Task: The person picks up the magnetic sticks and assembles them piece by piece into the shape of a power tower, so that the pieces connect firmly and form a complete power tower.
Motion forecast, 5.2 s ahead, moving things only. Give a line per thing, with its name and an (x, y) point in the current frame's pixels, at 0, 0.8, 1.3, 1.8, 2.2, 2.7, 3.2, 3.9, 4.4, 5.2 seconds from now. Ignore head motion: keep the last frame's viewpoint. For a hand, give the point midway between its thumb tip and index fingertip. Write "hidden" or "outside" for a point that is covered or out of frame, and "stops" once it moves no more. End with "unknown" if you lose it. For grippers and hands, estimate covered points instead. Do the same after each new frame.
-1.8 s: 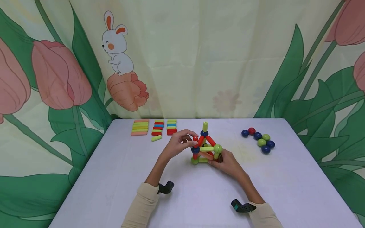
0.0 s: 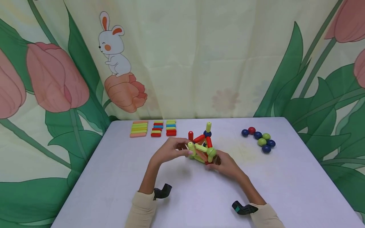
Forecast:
short lime green stick: (192, 148) (209, 146) (209, 146) (210, 146) (210, 146) (210, 146) (210, 146) (210, 146) (212, 141) (216, 140)
dark blue magnetic ball: (266, 149) (266, 149) (266, 149) (266, 149) (260, 147) (223, 124) (207, 120) (207, 121) (203, 117) (201, 118)
left hand: (195, 151) (209, 149) (189, 133) (194, 144) (198, 144) (198, 144) (199, 144) (198, 148) (199, 146) (200, 150)
right hand: (210, 163) (215, 161) (266, 141) (267, 146) (262, 144) (225, 123) (210, 119) (244, 126) (280, 139) (278, 145)

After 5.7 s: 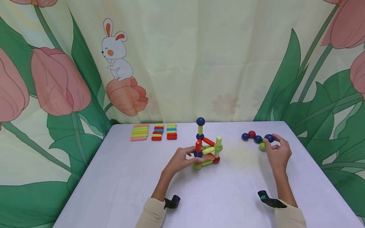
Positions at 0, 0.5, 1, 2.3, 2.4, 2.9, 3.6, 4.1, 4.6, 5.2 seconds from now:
short lime green stick: (219, 141) (219, 140) (219, 140) (220, 140) (220, 141) (219, 141) (215, 138) (210, 132) stops
dark blue magnetic ball: (201, 122) (200, 122) (199, 123) (198, 125) (198, 126) (195, 131) (192, 133) (192, 134) (197, 137) (198, 138)
dark blue magnetic ball: (269, 139) (227, 132) (219, 133) (221, 133) (221, 133) (220, 133) (217, 131) (212, 124) stops
lime green magnetic ball: (262, 146) (262, 146) (262, 146) (265, 146) (266, 148) (265, 149) (265, 150) (246, 137) (231, 135) (223, 137)
left hand: (204, 156) (203, 155) (204, 156) (200, 138) (201, 139) (200, 146) (198, 148) (199, 148) (205, 148) (205, 150)
right hand: (272, 137) (230, 133) (221, 134) (264, 139) (266, 142) (270, 147) (266, 149) (248, 136) (233, 135) (224, 137)

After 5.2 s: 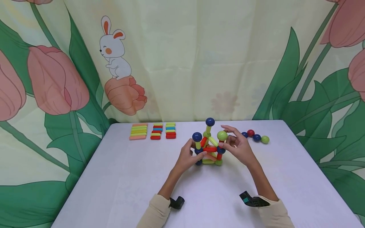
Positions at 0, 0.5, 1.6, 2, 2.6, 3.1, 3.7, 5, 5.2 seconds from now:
lime green magnetic ball: (222, 136) (222, 136) (221, 139) (220, 142) stops
long pink stick: (137, 137) (137, 137) (139, 138) (138, 145) (167, 135) (193, 130) (203, 135) stops
left hand: (204, 149) (190, 146) (140, 141) (140, 146) (170, 136) (197, 134) (202, 137) (163, 136) (146, 138)
right hand: (223, 136) (220, 148) (221, 155) (227, 154) (219, 134) (214, 133) (212, 132) (227, 136) (225, 140)

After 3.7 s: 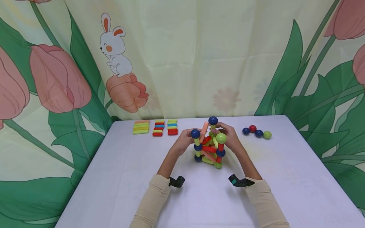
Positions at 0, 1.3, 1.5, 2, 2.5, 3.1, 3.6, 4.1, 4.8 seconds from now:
magnetic stick-and-ball tower: (209, 146) (209, 147) (209, 147) (209, 146) (208, 146) (208, 153) (204, 158) (202, 157) (202, 155)
short lime green stick: (213, 127) (212, 128) (212, 128) (212, 128) (212, 127) hidden hidden (190, 146) (190, 146)
dark blue magnetic ball: (196, 134) (195, 135) (195, 135) (195, 135) (195, 136) (198, 148) (204, 160) (209, 157) (212, 156)
dark blue magnetic ball: (213, 120) (211, 120) (211, 120) (211, 120) (211, 120) (199, 126) (190, 137) stops
lime green magnetic ball: (221, 138) (221, 139) (221, 139) (221, 138) (222, 139) (222, 138) (218, 140) (215, 134) (214, 129)
long pink stick: (204, 132) (205, 134) (205, 134) (205, 133) (205, 133) (200, 137) (196, 151) (198, 152) (199, 153)
long lime green stick: (141, 132) (141, 132) (141, 132) (141, 132) (141, 136) (141, 132) (180, 129) (197, 134) (201, 136)
left hand: (204, 134) (165, 133) (148, 135) (140, 135) (140, 137) (142, 134) (182, 131) (197, 139) (200, 140)
right hand: (214, 129) (228, 132) (227, 136) (219, 145) (219, 147) (217, 148) (212, 151) (214, 145) (215, 141)

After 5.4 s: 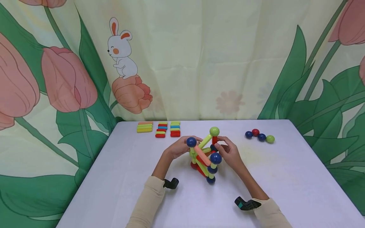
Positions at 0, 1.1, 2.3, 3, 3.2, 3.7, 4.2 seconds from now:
dark blue magnetic ball: (216, 158) (216, 158) (227, 145) (225, 139) (225, 138) (223, 134) (221, 134)
dark blue magnetic ball: (192, 142) (191, 142) (198, 147) (201, 152) (203, 153) (207, 153) (209, 155)
lime green magnetic ball: (214, 132) (214, 131) (204, 126) (195, 130) (195, 131) (193, 133) (190, 136)
long pink stick: (202, 155) (202, 155) (211, 152) (212, 152) (213, 152) stops
long lime green stick: (204, 142) (204, 142) (202, 137) (197, 142) (197, 143) (198, 147) (198, 151)
long yellow stick: (144, 130) (145, 130) (149, 123) (196, 121) (204, 129) (204, 132) (205, 137)
left hand: (202, 143) (144, 133) (150, 126) (201, 129) (204, 133) (204, 136) (203, 140)
right hand: (217, 141) (213, 154) (219, 151) (219, 149) (220, 148) (220, 146) (220, 143)

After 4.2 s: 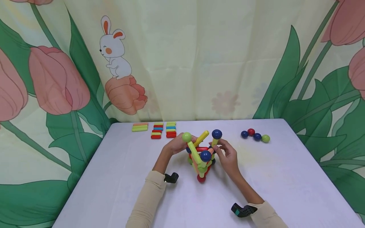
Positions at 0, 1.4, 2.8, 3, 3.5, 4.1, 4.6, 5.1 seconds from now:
long yellow stick: (201, 138) (203, 144) stops
short red stick: hidden (171, 137) (191, 126) (198, 130) (203, 138) stops
left hand: (199, 141) (173, 137) (193, 129) (199, 133) (206, 139) (188, 131) (158, 137) (159, 141)
right hand: (216, 143) (213, 154) (222, 138) (222, 138) (221, 138) (214, 152) (212, 155) (213, 156)

